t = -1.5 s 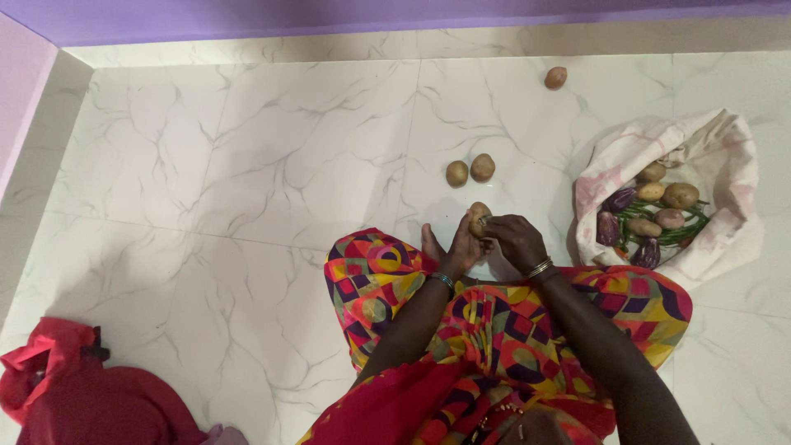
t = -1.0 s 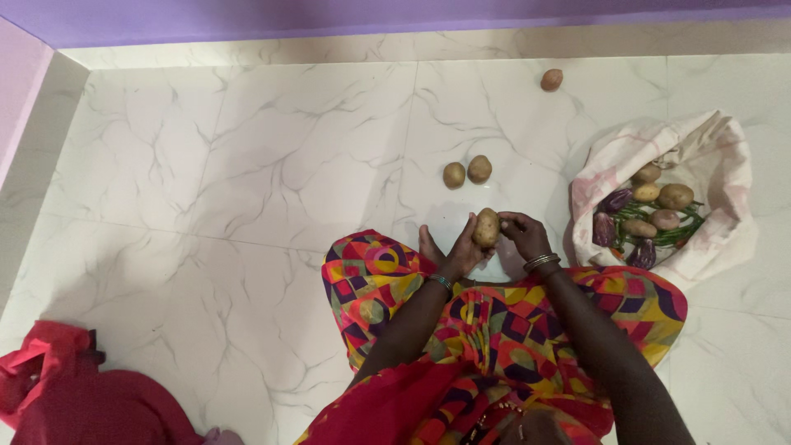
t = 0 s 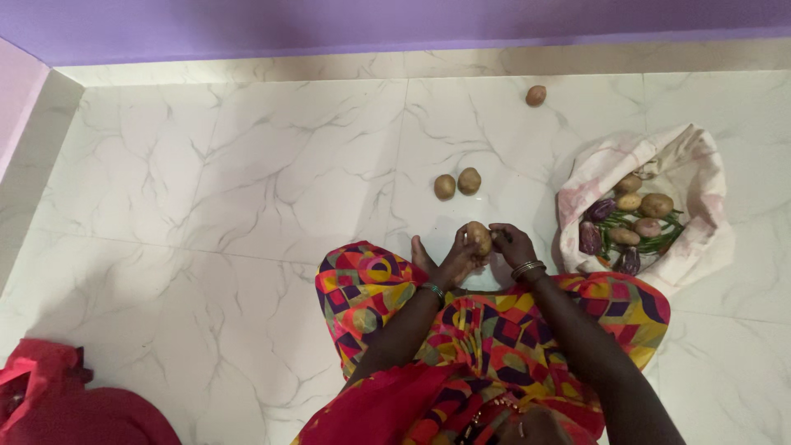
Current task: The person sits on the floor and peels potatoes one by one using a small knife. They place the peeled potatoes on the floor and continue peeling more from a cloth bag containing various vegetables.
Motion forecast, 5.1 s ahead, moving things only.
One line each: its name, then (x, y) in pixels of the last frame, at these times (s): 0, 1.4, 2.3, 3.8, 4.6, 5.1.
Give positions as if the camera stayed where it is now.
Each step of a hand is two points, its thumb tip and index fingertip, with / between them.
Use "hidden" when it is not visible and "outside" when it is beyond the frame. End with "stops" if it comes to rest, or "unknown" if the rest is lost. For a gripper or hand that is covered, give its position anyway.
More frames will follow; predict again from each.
large oval potato: (478, 239) (476, 241) (488, 248) (486, 234) (498, 213) (501, 197)
left hand: (481, 238)/(474, 224) (466, 226)/(484, 241) (488, 242)/(487, 234) (484, 239)/(478, 223) (485, 216)/(492, 196) (490, 198)/(502, 180)
right hand: (492, 233)/(489, 226) (488, 242)/(481, 231) (495, 235)/(491, 227) (500, 226)/(495, 220) (519, 223)/(515, 213) (522, 206)/(515, 193)

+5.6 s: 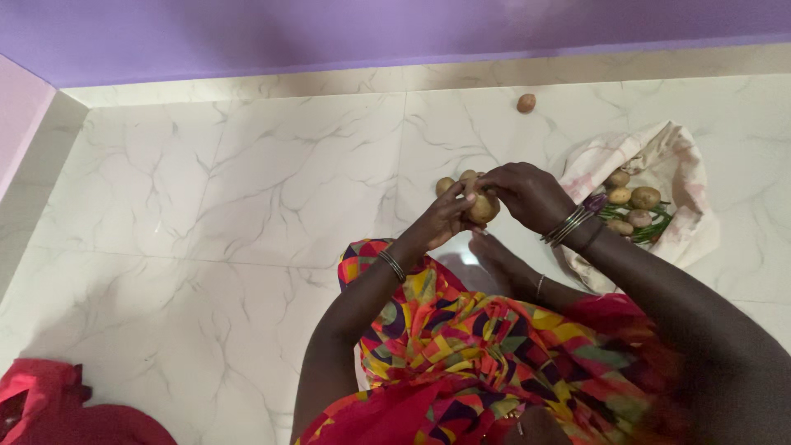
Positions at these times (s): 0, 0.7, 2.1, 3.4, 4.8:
large oval potato: (480, 201) (465, 188) (473, 140) (454, 170) (444, 163)
small peeling blade: hidden hidden (480, 130) (456, 158) (453, 162)
left hand: (471, 194)/(483, 179) (459, 157)/(477, 168) (441, 124)/(472, 122) (439, 144)/(461, 149) (420, 142)/(442, 145)
right hand: (492, 193)/(480, 183) (483, 173)/(471, 161) (492, 146)/(485, 126) (464, 177)/(458, 159) (467, 173)/(456, 165)

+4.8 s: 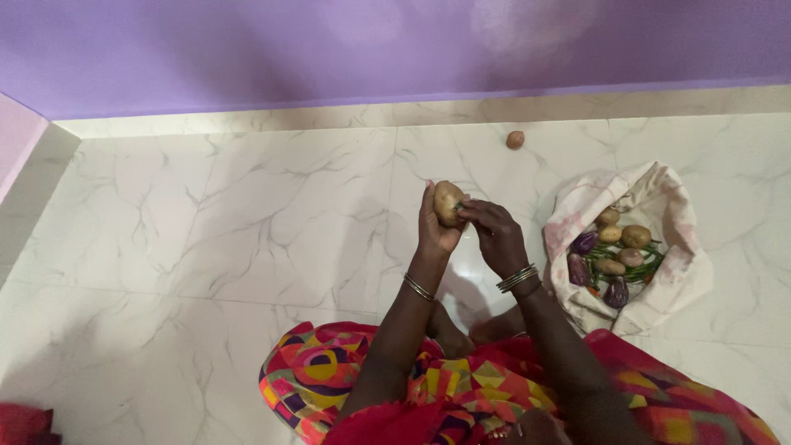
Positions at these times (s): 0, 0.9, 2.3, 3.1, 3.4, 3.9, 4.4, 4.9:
large oval potato: (449, 204) (458, 212) (465, 217) (470, 220) (462, 210) (461, 219) (452, 214) (457, 219)
small peeling blade: (460, 208) (473, 211) (475, 205) (481, 205) (474, 210) (462, 218) (463, 217) (471, 213)
left hand: (426, 184)/(447, 187) (432, 197)/(455, 194) (439, 194)/(467, 196) (462, 198)/(472, 197) (449, 192)/(460, 193) (444, 192)/(466, 195) (444, 195)/(452, 190) (445, 196)/(457, 194)
right hand: (473, 218)/(463, 211) (479, 215)/(474, 203) (483, 215)/(479, 201) (487, 213)/(483, 201) (473, 227)/(464, 214) (470, 228)/(464, 213) (471, 226)/(467, 211) (477, 221)/(475, 207)

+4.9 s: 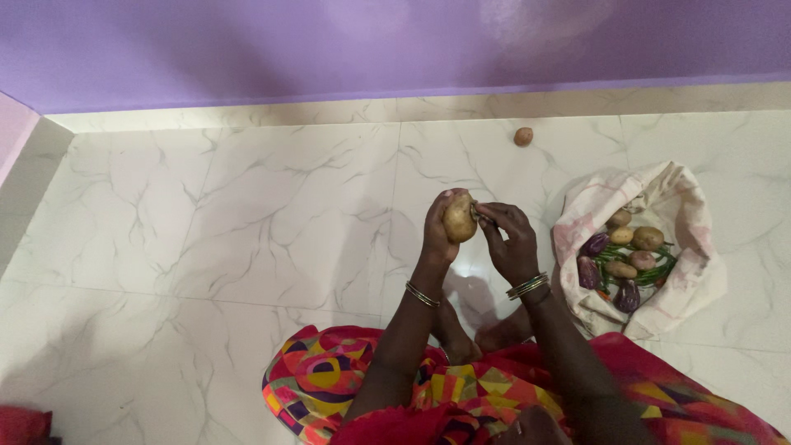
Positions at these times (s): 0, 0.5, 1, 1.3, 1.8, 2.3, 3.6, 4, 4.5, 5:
large oval potato: (460, 218) (449, 213) (467, 215) (469, 212) (458, 205) (465, 207) (436, 210) (451, 214) (480, 227) (473, 225)
small peeling blade: (475, 211) (465, 220) (481, 205) (484, 204) (467, 216) (486, 204) (454, 228) (469, 220) (490, 210) (480, 206)
left hand: (447, 195)/(460, 192) (430, 190)/(446, 187) (453, 198)/(452, 187) (462, 199)/(454, 188) (429, 194)/(468, 194) (444, 197)/(477, 194) (414, 192)/(426, 192) (428, 192)/(438, 194) (471, 201)/(477, 206) (465, 198)/(471, 202)
right hand: (481, 219)/(479, 206) (472, 228)/(467, 212) (487, 218)/(485, 201) (489, 217)/(488, 199) (475, 228)/(470, 211) (491, 216)/(488, 200) (465, 237)/(453, 224) (473, 229)/(465, 217) (497, 213)/(491, 200) (492, 218)/(483, 204)

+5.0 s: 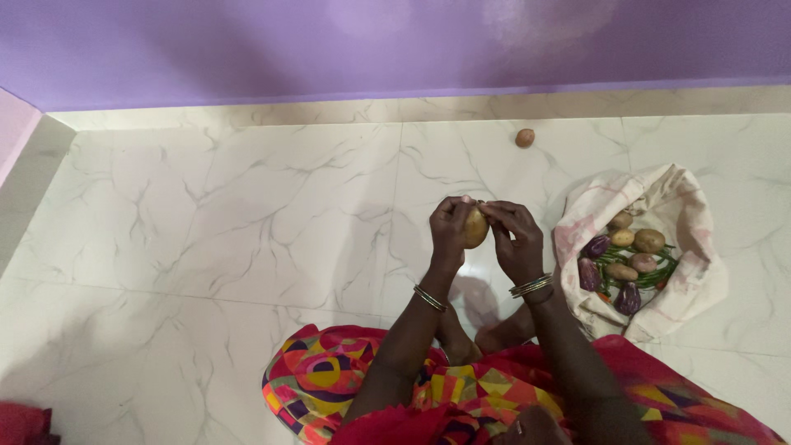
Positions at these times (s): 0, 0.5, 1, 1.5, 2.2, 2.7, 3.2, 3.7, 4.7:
large oval potato: (473, 226) (456, 215) (471, 221) (469, 209) (487, 228) (506, 224) (495, 212) (488, 210) (487, 207)
small peeling blade: (481, 206) (470, 215) (482, 205) hidden hidden (513, 193) (507, 195) (503, 201) (496, 201)
left hand: (466, 198)/(472, 203) (441, 192)/(453, 195) (453, 197)/(467, 200) (457, 191)/(468, 190) (455, 208)/(484, 205) (498, 218)/(508, 202) (482, 205)/(495, 197) (485, 204)/(484, 184) (504, 228)/(482, 186)
right hand: (493, 219)/(484, 205) (482, 227)/(473, 218) (491, 217)/(485, 205) (492, 218)/(489, 204) (507, 210)/(498, 200) (526, 202)/(521, 191) (517, 209)/(507, 199) (503, 213)/(508, 206) (502, 219)/(496, 208)

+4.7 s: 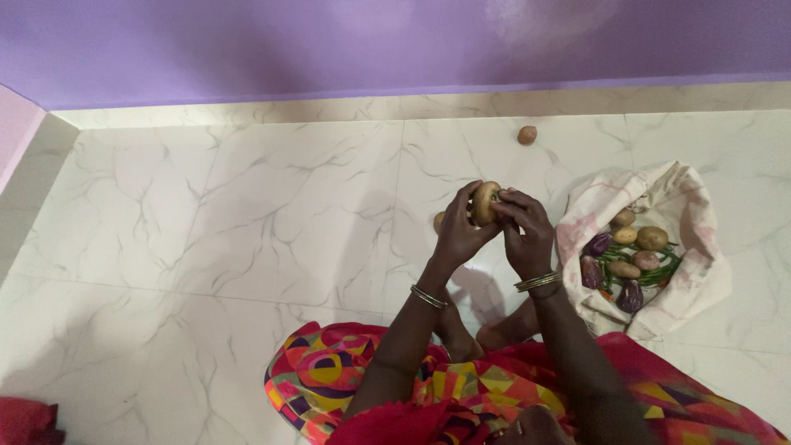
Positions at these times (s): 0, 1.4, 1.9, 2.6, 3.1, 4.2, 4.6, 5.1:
large oval potato: (487, 203) (488, 210) (482, 200) (426, 209) (425, 228) stops
left hand: (504, 224)/(482, 182) (498, 238)/(488, 184) (488, 217)/(470, 178) (441, 217)/(416, 193) (439, 239)/(416, 217) (436, 235)/(416, 222) (435, 238)/(417, 224) (446, 220)/(434, 207)
right hand: (502, 215)/(495, 203) (510, 206)/(511, 191) (508, 207)/(506, 198) (512, 205)/(509, 196) (571, 183)/(572, 175) (660, 236)/(676, 232) (637, 249)/(662, 236) (619, 236)/(643, 232)

